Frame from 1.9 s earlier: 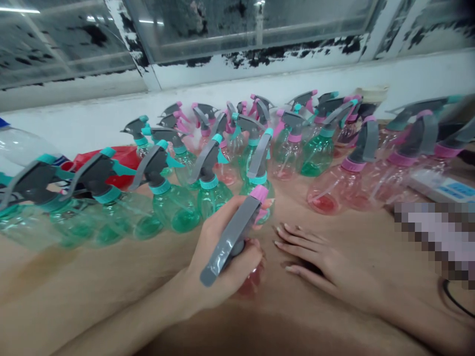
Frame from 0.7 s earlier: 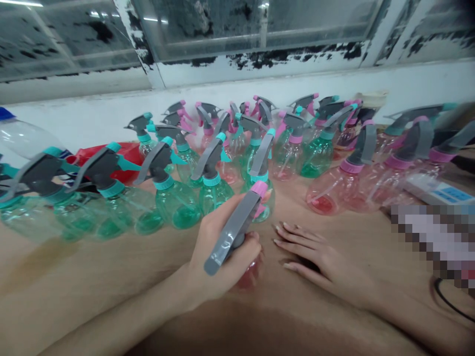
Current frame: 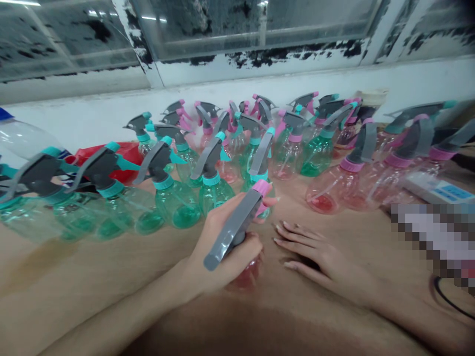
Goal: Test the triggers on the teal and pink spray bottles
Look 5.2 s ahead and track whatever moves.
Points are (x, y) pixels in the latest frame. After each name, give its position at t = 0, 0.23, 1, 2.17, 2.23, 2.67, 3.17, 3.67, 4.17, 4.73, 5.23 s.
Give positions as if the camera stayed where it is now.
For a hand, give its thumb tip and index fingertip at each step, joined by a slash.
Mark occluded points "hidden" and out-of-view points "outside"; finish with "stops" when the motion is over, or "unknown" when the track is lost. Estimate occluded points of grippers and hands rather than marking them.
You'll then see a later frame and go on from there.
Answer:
pink spray bottle with grey head: (242, 239) (242, 239) (241, 241) (241, 242) (242, 243) (241, 245) (240, 237) (241, 237) (241, 237) (241, 235) (248, 251)
left hand: (256, 238)/(281, 210) (257, 238)/(278, 212) (269, 232)/(274, 204) (250, 243)/(276, 219) (250, 243)/(275, 224) (253, 242)/(268, 237) (258, 225)/(265, 206) (257, 226)/(267, 199) (257, 223)/(268, 208) (256, 222)/(264, 203) (267, 223)/(270, 199)

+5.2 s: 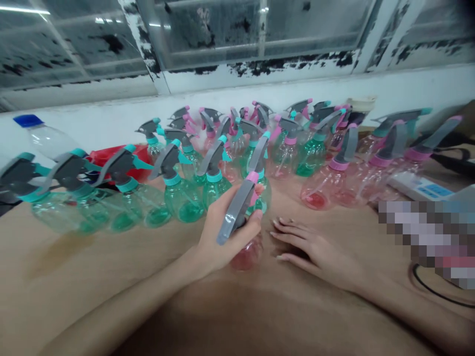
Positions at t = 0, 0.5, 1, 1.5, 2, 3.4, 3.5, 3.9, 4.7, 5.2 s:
pink spray bottle with grey head: (243, 222) (313, 237) (317, 202) (296, 175) (292, 171) stops
pink spray bottle with darker base: (333, 172) (333, 172) (333, 172) (333, 172) (333, 172) (345, 195) (344, 208) (307, 250) (252, 233) (248, 230)
left hand: (261, 211)/(264, 191) (338, 232)/(335, 205) (286, 245)/(281, 218) (277, 251)/(282, 241) (276, 248)/(282, 240) (296, 241)/(295, 235) (312, 238)/(306, 223) (330, 251)/(326, 205) (261, 224)/(280, 202) (260, 226)/(262, 224)

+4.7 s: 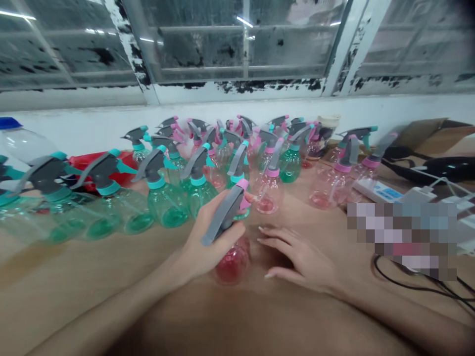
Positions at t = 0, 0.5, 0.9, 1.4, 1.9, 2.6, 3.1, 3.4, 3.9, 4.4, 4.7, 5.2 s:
pink spray bottle with darker base: (231, 232) (226, 228) (225, 227) stops
left hand: (239, 224)/(256, 203) (238, 225)/(239, 223) (238, 223)/(247, 218) (238, 225)/(246, 215) (238, 226)/(247, 212) (238, 224)/(241, 218) (240, 222)/(240, 217) (238, 221)/(242, 217) (238, 224)/(234, 224) (237, 225)/(237, 217) (239, 224)/(239, 216) (241, 222)/(245, 212)
right hand: (266, 277)/(258, 242) (263, 269)/(253, 242) (265, 265)/(252, 242) stops

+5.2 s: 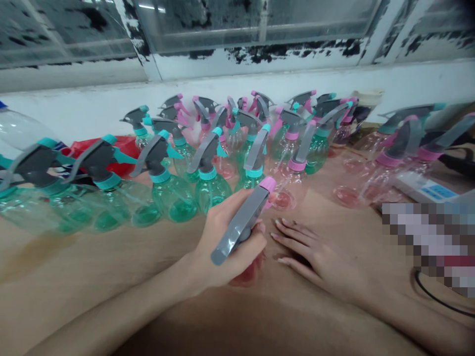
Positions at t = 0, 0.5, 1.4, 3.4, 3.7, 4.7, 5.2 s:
pink spray bottle with darker base: (244, 233) (245, 234) (244, 233) (299, 237) (352, 229) (332, 165) (334, 165)
left hand: (260, 229)/(267, 219) (256, 231)/(256, 229) (258, 228)/(264, 222) (329, 231)/(316, 199) (367, 259)/(345, 195) (290, 247)/(299, 245) (289, 244)/(298, 243)
right hand: (284, 260)/(272, 236) (284, 258)/(272, 234) (286, 249)/(281, 226) unknown

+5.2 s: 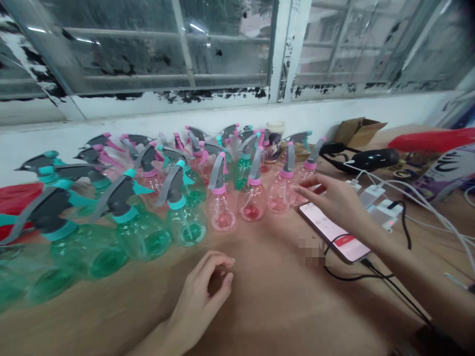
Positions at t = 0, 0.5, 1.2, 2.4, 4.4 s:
pink spray bottle with grey head: (285, 180) (287, 181) (227, 270) (108, 311) hidden
left hand: (225, 272)/(232, 268) (232, 273)/(238, 271) (226, 300)/(216, 243) (116, 306)/(125, 296) unknown
right hand: (292, 188)/(297, 190) (279, 181)/(285, 177) (216, 293)/(228, 266) (202, 312)/(196, 276) (211, 298)/(200, 275)

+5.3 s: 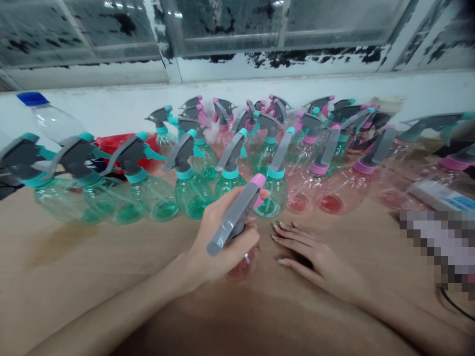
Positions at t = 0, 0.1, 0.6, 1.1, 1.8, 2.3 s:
left hand: (253, 229)/(269, 204) (253, 228)/(269, 204) (249, 228)/(258, 221) (249, 231)/(268, 208) (253, 229)/(263, 220) (252, 228)/(258, 220)

